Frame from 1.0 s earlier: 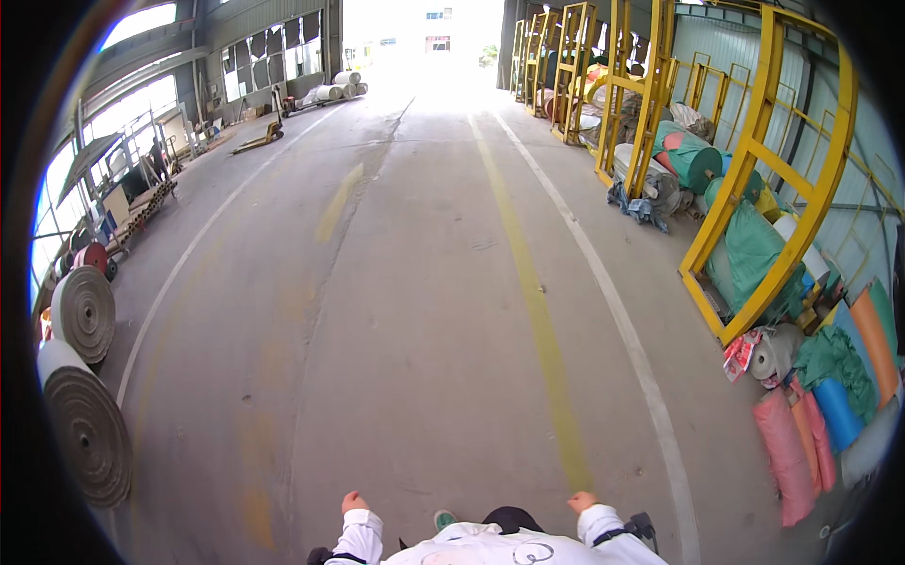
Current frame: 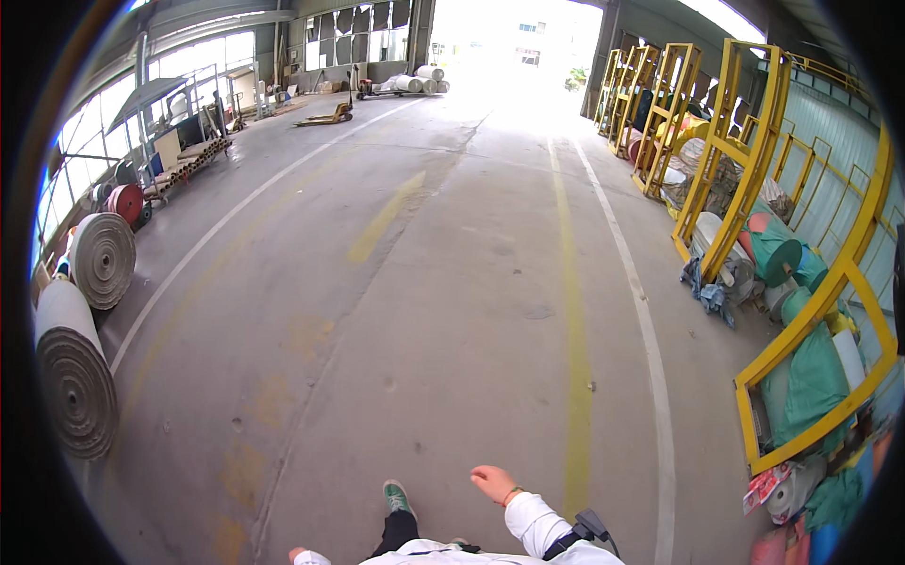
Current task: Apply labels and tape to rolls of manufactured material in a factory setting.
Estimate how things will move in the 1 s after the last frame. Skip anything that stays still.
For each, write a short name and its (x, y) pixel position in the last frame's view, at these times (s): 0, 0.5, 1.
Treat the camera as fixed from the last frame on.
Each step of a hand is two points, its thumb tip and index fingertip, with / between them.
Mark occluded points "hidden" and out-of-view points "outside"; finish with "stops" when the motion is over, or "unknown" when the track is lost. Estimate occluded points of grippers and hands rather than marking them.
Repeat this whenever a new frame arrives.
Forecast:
left hand: (303, 546)/(302, 544) (331, 426)/(331, 422) (303, 346)/(304, 348)
right hand: (472, 477)/(472, 471) (481, 446)/(486, 446) (476, 410)/(484, 412)

